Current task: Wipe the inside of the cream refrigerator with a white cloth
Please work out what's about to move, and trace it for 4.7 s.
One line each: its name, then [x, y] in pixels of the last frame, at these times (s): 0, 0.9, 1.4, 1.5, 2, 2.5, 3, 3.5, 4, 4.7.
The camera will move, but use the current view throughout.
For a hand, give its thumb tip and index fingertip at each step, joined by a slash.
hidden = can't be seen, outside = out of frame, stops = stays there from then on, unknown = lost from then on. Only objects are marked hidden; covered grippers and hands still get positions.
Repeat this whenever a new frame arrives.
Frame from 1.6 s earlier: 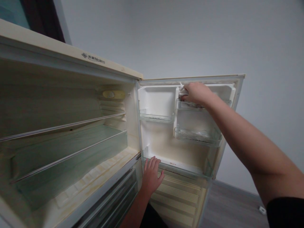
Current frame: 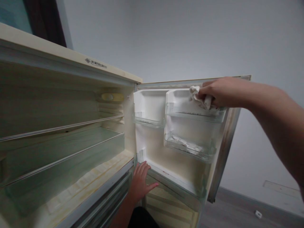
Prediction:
white cloth: [200, 98] [178, 107] [171, 106] [163, 111] [177, 113] [215, 113] [195, 126] [184, 128] [184, 132] [189, 131]
left hand: [157, 184]/[151, 169] [159, 184]/[153, 169] [159, 184]/[153, 169] [160, 183]/[153, 169] [162, 181]/[156, 168] [162, 179]/[158, 167] [160, 180]/[158, 167] [158, 181]/[157, 168] stops
right hand: [212, 102]/[202, 101] [175, 133]/[175, 129] [180, 117]/[178, 108] [171, 117]/[171, 106] [192, 120]/[178, 112] [228, 131]/[225, 118] [190, 123]/[192, 123] [185, 125]/[191, 124] [183, 129]/[191, 128] [199, 129]/[199, 125]

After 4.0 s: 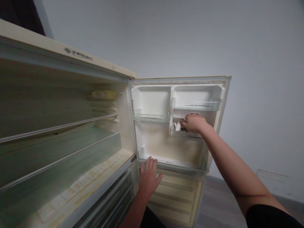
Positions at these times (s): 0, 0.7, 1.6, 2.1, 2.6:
white cloth: [181, 125] [186, 123] [194, 121] [176, 142] [182, 140]
right hand: [180, 122]/[187, 121] [195, 121]/[194, 118] [196, 120]/[194, 116] [172, 146]/[170, 142] [182, 147]/[174, 140]

